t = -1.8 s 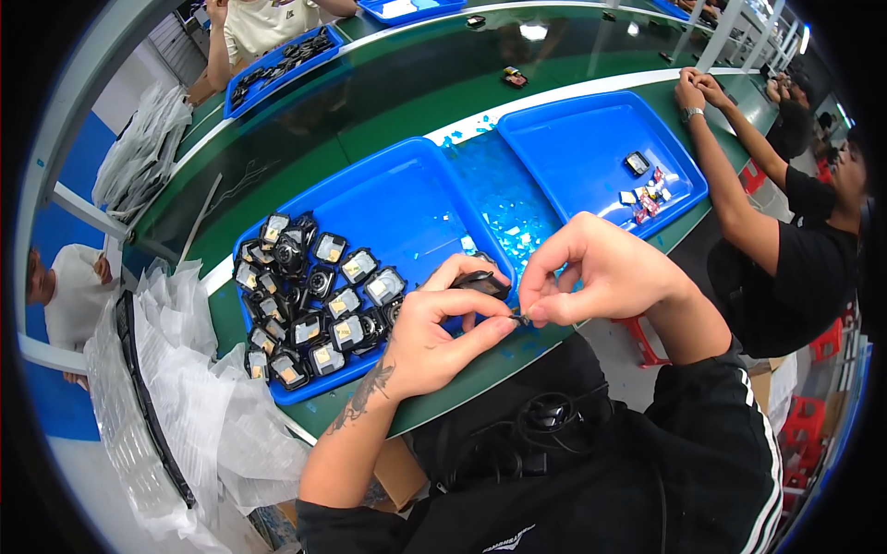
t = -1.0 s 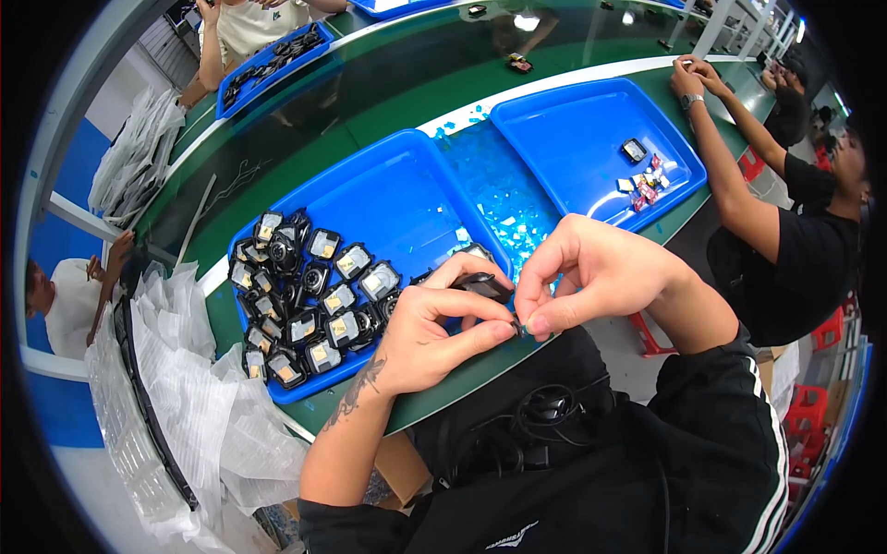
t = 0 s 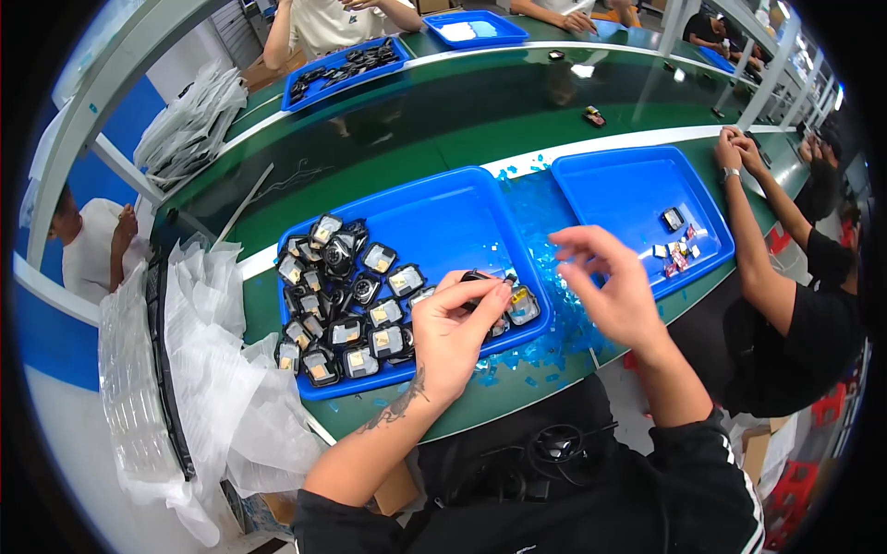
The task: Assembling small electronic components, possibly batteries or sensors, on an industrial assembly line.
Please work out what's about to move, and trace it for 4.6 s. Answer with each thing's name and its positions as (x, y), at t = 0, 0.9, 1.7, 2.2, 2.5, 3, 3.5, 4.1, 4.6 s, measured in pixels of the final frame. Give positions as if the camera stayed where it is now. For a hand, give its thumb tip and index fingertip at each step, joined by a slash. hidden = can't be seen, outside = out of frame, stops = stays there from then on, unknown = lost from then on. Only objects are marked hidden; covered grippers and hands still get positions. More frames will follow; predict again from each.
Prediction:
black plastic device housing: (478, 283) (474, 281) (518, 280) (519, 280) (525, 291) (536, 290) (508, 270) (526, 300) (528, 286)
red circuit board with wired battery and speaker: (516, 295) (530, 305) (533, 332) (538, 326) (535, 341) (543, 341) (531, 297) (530, 319) (524, 305)
left hand: (501, 293)/(506, 286) (464, 275)/(466, 263) (513, 305)/(514, 270) unknown
right hand: (558, 279)/(554, 250) (535, 285)/(531, 257) (534, 298)/(536, 292) (536, 298)/(538, 293) (534, 308)/(555, 302) (530, 297)/(561, 270) (551, 304)/(553, 292) (559, 309)/(558, 293) (544, 305)/(559, 277)

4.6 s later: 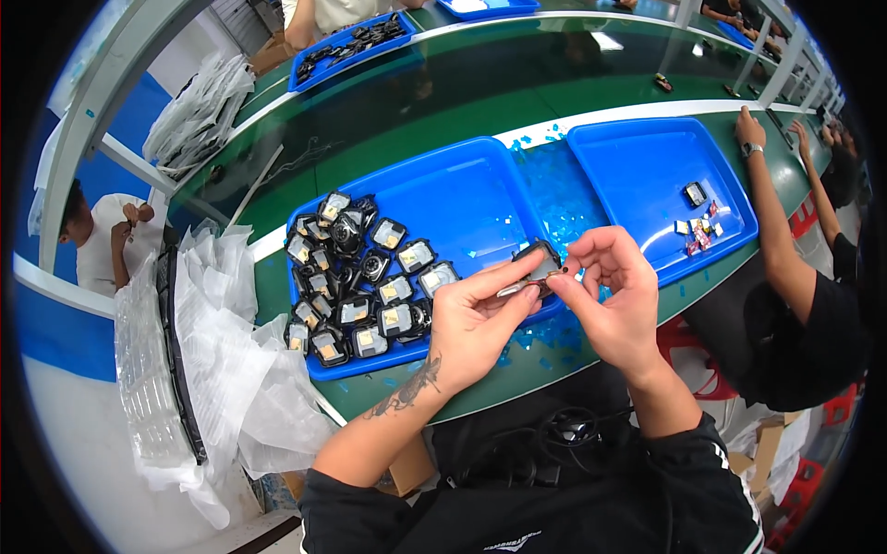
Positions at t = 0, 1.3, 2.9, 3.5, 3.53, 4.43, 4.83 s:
black plastic device housing: (538, 262) (583, 85) stops
red circuit board with wired battery and speaker: (534, 281) (576, 80) stops
black plastic device housing: (389, 233) (378, 236) (500, 255) (499, 264) (506, 259) (467, 245) (501, 264)
red circuit board with wired battery and speaker: hidden hidden (715, 213) (622, 267) (600, 265) (512, 263) (544, 300)
left hand: (532, 295)/(535, 254) (561, 344)/(599, 342) (489, 264)/(473, 221) (539, 306)/(533, 264) (550, 312)/(544, 265) (508, 263)/(513, 257) (532, 290)/(539, 278)
right hand: (553, 281)/(569, 252) (388, 248)/(396, 223) (722, 186)/(722, 193) (648, 239)/(658, 241) (630, 254)/(641, 254) (594, 231)/(586, 214) (542, 283)/(531, 267)

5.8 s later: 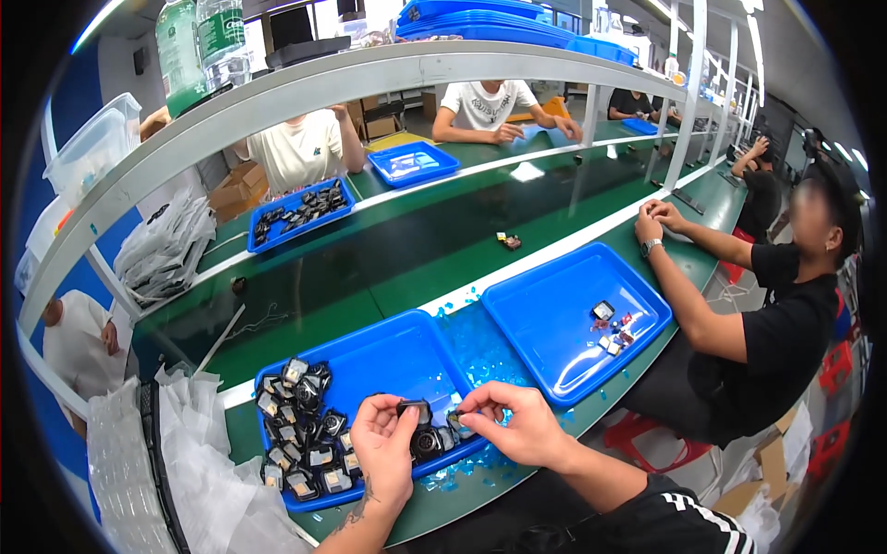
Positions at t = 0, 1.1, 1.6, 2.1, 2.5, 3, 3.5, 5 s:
black plastic device housing: (413, 413) (441, 391) (444, 398) (443, 391) (440, 390) (456, 405) (463, 411) (433, 277)
red circuit board with wired battery and speaker: (459, 422) (457, 422) (458, 429) (460, 426) (457, 404) (475, 422) (476, 429) (426, 277)
left hand: (414, 409)/(399, 401) (445, 417)/(440, 381) (442, 418)/(442, 385) (431, 407)/(432, 376) (437, 414)/(437, 380) (462, 425)/(467, 403) (468, 429)/(473, 419) (452, 415)/(422, 371)
right hand: (465, 422)/(463, 410) (453, 404)/(453, 395) (460, 407)/(461, 401) (443, 398)/(455, 372) (472, 406)/(469, 398) (478, 407)/(480, 407) (482, 416)/(478, 397) (436, 281)/(436, 258)

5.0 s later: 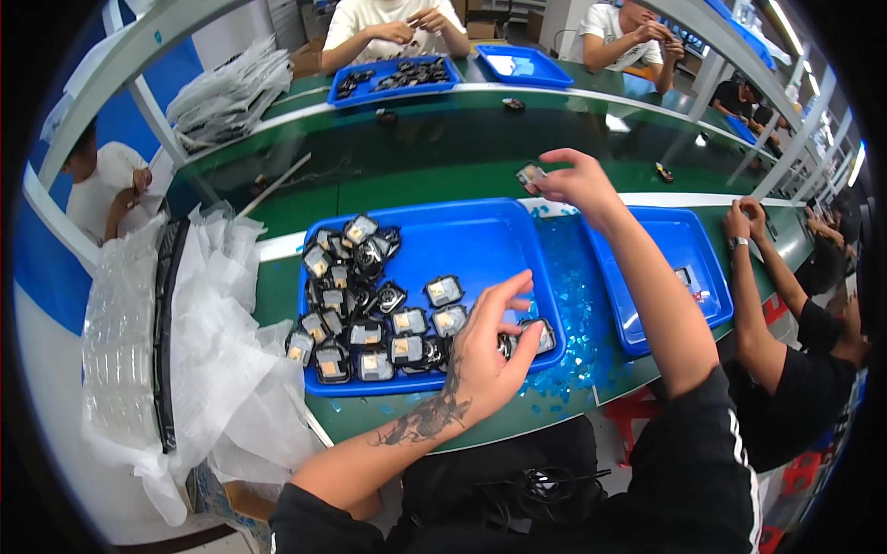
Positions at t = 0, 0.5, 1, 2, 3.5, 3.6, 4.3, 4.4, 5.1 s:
black plastic device housing: (534, 179) (617, 184) stops
red circuit board with wired battery and speaker: (528, 176) (610, 178) stops
black plastic device housing: (443, 291) (443, 291) (449, 258) (491, 294) (499, 315) (500, 314) (530, 305) (528, 306) (534, 321)
red circuit board with wired battery and speaker: hidden hidden (705, 296) (698, 291) (537, 340) (537, 340) (531, 344) (530, 343) (528, 358)
right hand: (538, 183)/(541, 162) (546, 171)/(556, 158) (449, 260)/(456, 251) (695, 285)/(697, 273) (559, 315)/(557, 299) (552, 324)/(549, 310) (536, 325)/(541, 316) (535, 325)/(539, 316) (535, 332)/(561, 329)

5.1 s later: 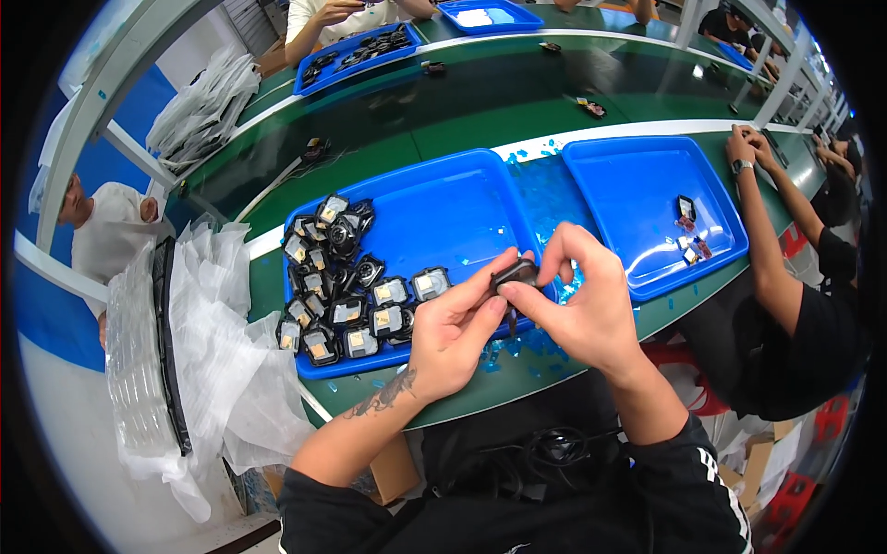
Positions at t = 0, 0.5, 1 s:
black plastic device housing: (514, 277) (505, 256) (510, 283)
red circuit board with wired battery and speaker: (513, 319) (517, 288) (532, 308)
left hand: (504, 301)/(508, 252) (491, 285)/(504, 253) (506, 309)/(523, 284)
right hand: (518, 289)/(546, 282) (534, 292)/(535, 276) (540, 293)/(538, 291)

